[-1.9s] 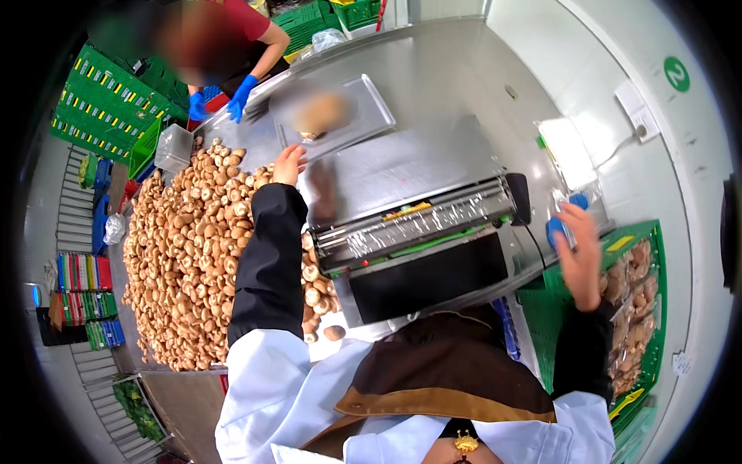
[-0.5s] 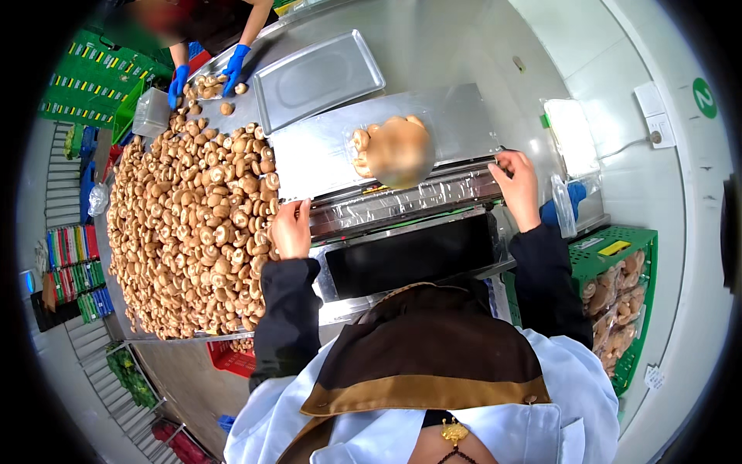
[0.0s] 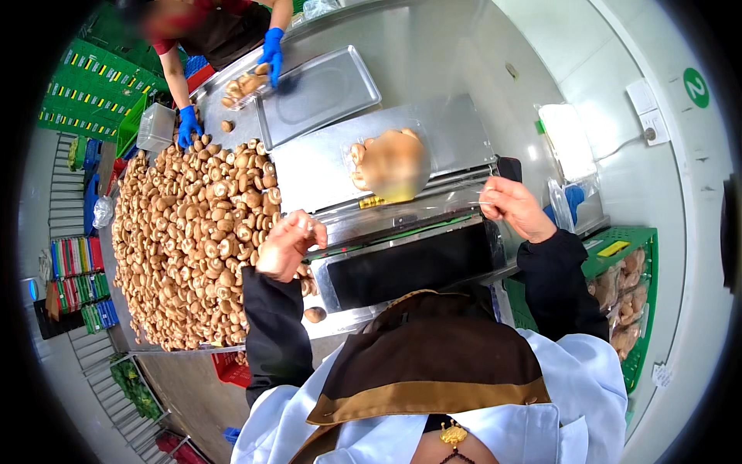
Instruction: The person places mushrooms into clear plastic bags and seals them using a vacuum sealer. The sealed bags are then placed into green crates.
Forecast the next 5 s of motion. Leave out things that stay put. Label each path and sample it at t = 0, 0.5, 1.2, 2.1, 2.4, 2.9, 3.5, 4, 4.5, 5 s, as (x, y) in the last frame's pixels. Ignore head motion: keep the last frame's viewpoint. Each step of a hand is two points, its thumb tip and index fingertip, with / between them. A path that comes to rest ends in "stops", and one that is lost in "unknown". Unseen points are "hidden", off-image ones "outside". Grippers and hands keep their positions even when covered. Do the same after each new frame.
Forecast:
clear tray of mushrooms: (387, 161) (383, 165) (418, 273) (427, 287) (474, 345) (551, 421) (604, 382) (601, 360) hidden hidden
clear tray of mushrooms: (246, 86) (246, 86) (246, 86) (246, 86) (246, 86) (246, 86) (246, 86) (246, 86) (246, 86) (284, 85)
clear cling film: (400, 215) (380, 150) (402, 238) (394, 211) stops
left hand: (306, 219)/(307, 229) (344, 139)/(344, 143) (380, 248)/(385, 265) (385, 248)/(390, 232) (453, 304)/(460, 280) (540, 397)/(545, 392) (581, 351)/(601, 345) (575, 350)/(608, 333) (257, 119)/(256, 115) (267, 107)/(269, 100)
right hand: (489, 192)/(492, 202) (405, 120)/(412, 126) (440, 231)/(456, 261) (474, 276)/(476, 276) (493, 332)/(480, 329) (545, 416)/(558, 385) (596, 368)/(593, 359) (578, 375)/(604, 356) (441, 190)/(442, 164) (301, 100)/(312, 79)

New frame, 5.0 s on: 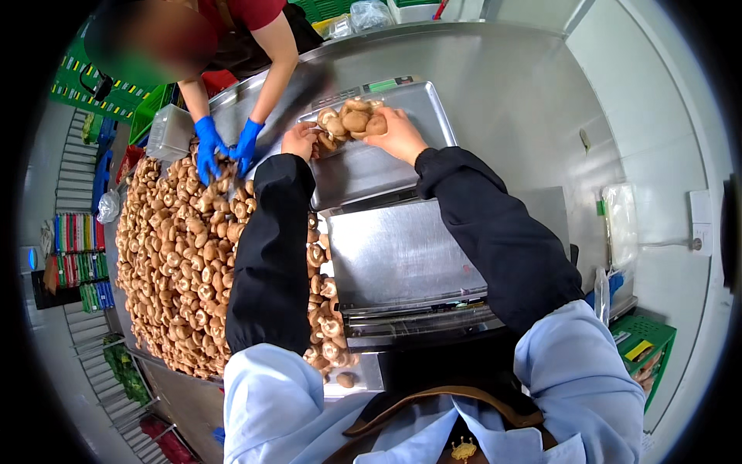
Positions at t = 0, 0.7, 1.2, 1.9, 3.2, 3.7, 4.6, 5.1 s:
clear tray of mushrooms: (349, 123) (477, 274) (471, 260) (466, 268) stops
clear cling film: (462, 308) (462, 308) (462, 308) (464, 306) (481, 339) (466, 330) (484, 334) (489, 347)
left hand: (314, 135)/(317, 124) (435, 262)/(426, 227) (465, 270)/(472, 235) (399, 301)/(386, 305) (380, 343)/(381, 350) (374, 347)/(376, 353) (383, 343)/(380, 347) (377, 369)/(377, 372)
right hand: (364, 140)/(378, 113) (501, 274)/(520, 241) (472, 267)/(484, 224) (525, 285)/(531, 287) (546, 303)/(558, 290) (529, 290)/(532, 288) (544, 316)/(548, 313) (559, 320)/(560, 316)

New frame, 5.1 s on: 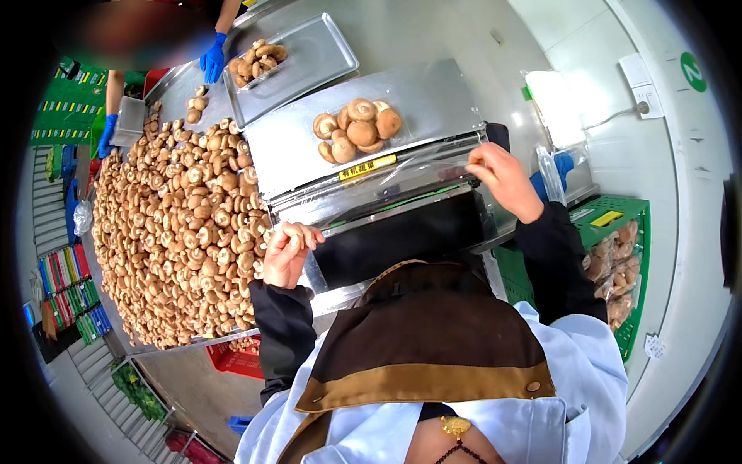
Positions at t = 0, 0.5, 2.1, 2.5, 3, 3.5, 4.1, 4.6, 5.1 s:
clear tray of mushrooms: (356, 130) (356, 130) (399, 232) (403, 241) stops
steel wrapping machine lid: (359, 123) (359, 123) (359, 123) (359, 123) (367, 117) (361, 100) (361, 112) (364, 120) (364, 120)
clear cling film: (388, 186) (377, 188) (390, 183) (390, 183) (390, 183) (378, 175) (377, 176) (393, 204) (387, 194)
left hand: (293, 238)/(298, 248) (301, 227)/(302, 234) (356, 249)/(350, 228) (268, 217)/(272, 209) (260, 186)/(263, 171) (226, 175)/(235, 162) (315, 174)/(310, 168) (328, 237)/(335, 230) (330, 237)/(337, 226)
right hand: (477, 168)/(476, 164) (454, 154)/(450, 148) (440, 233)/(443, 218) (501, 164)/(497, 163) (488, 122)/(479, 111) (454, 131)/(441, 120) (431, 148)/(444, 136) (474, 209)/(468, 211) (438, 251)/(441, 237)

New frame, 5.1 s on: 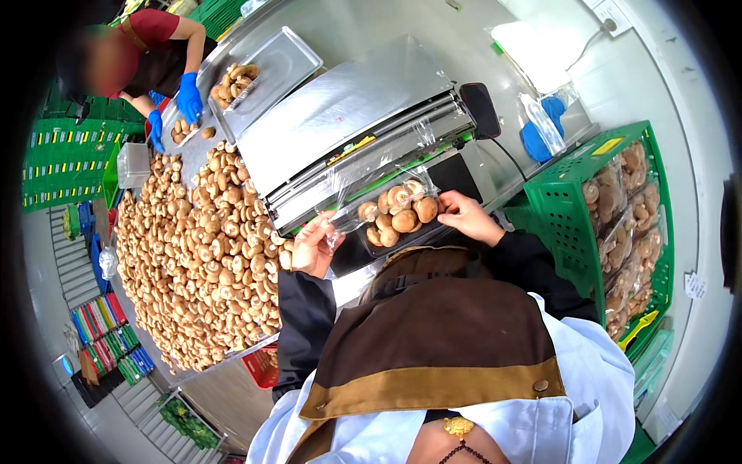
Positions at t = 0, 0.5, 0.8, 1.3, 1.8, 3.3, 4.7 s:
clear tray of mushrooms: (398, 212) (425, 239) (436, 249) (437, 207) (330, 104) (333, 111) (408, 221)
clear cling film: (377, 174) (368, 159) (368, 159) (368, 159) (368, 159) (320, 87) (372, 159)
scrap of clear plastic film: hidden (382, 215) (383, 219) (287, 292) (315, 267) hidden hidden
left hand: (325, 223)/(332, 212) (336, 219)/(344, 213) (321, 215)/(327, 203) (272, 287)/(275, 276) (326, 279)/(323, 273) (235, 102)/(244, 100) (340, 228)/(333, 229)
right hand: (439, 218)/(439, 204) (464, 235)/(467, 236) (473, 240)/(481, 242) (486, 200)/(483, 203) (374, 95)/(378, 95) (362, 27)/(364, 34) (459, 191)/(461, 185)

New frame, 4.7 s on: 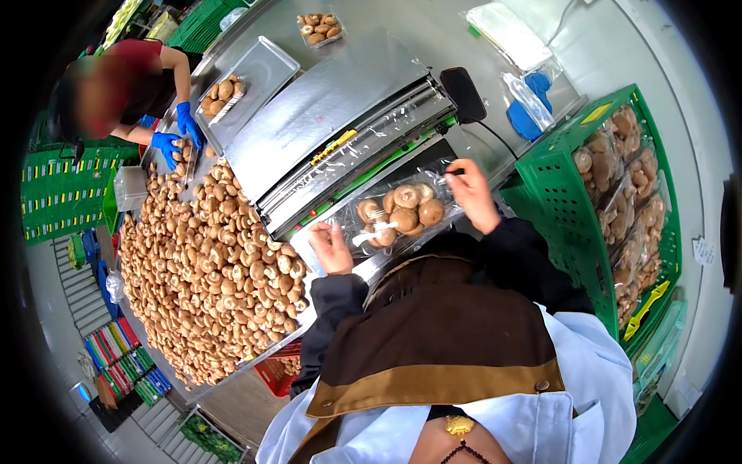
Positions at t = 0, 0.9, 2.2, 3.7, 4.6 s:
clear tray of mushrooms: (400, 212) (482, 318) (644, 240) hidden hidden
clear tray of mushrooms: (223, 96) (223, 96) (223, 96) (323, 118) (294, 105)
clear cling film: (357, 148) (357, 148) (357, 148) (357, 148) (297, 103)
left hand: (334, 226)/(327, 228) (490, 301)/(510, 284) (662, 248)/(678, 227) (304, 155)/(298, 141) (185, 166)/(200, 167)
right hand: (451, 178)/(453, 171) (469, 263)/(459, 246) (657, 245)/(668, 240) (367, 102)/(357, 89) (396, 7)/(398, 20)

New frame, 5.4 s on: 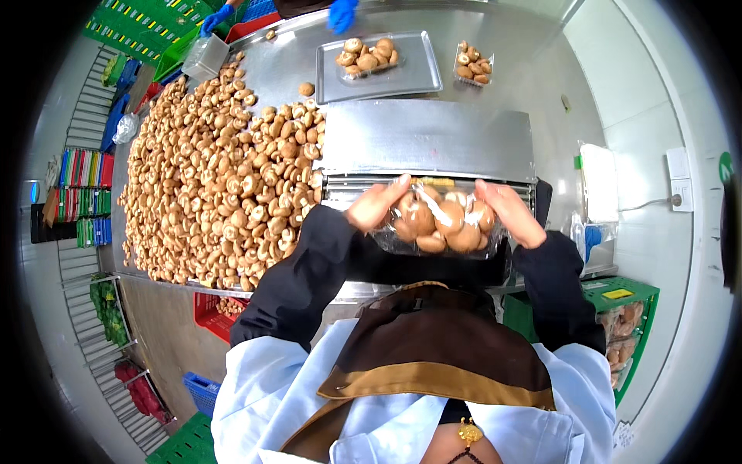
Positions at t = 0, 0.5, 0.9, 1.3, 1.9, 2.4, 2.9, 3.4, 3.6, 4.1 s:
clear tray of mushrooms: (442, 219) (435, 258) (438, 286) (443, 300) (519, 437) (578, 454) (588, 413) (603, 418) hidden hidden
left hand: (406, 174)/(405, 214) (396, 239)/(386, 240) (385, 247)/(385, 239) (439, 265)/(445, 240) (524, 426)/(523, 419) (571, 427)/(577, 432) (562, 413)/(570, 419) (562, 204)/(565, 193) (354, 70)/(352, 66) (347, 78)/(348, 68)
right hand: (479, 184)/(471, 202) (479, 250)/(479, 249) (503, 301)/(508, 299) (439, 284)/(440, 279) (533, 447)/(557, 425) outside (577, 424)/(586, 424) (605, 358)/(619, 349) (527, 246)/(529, 228) (408, 62)/(407, 58)

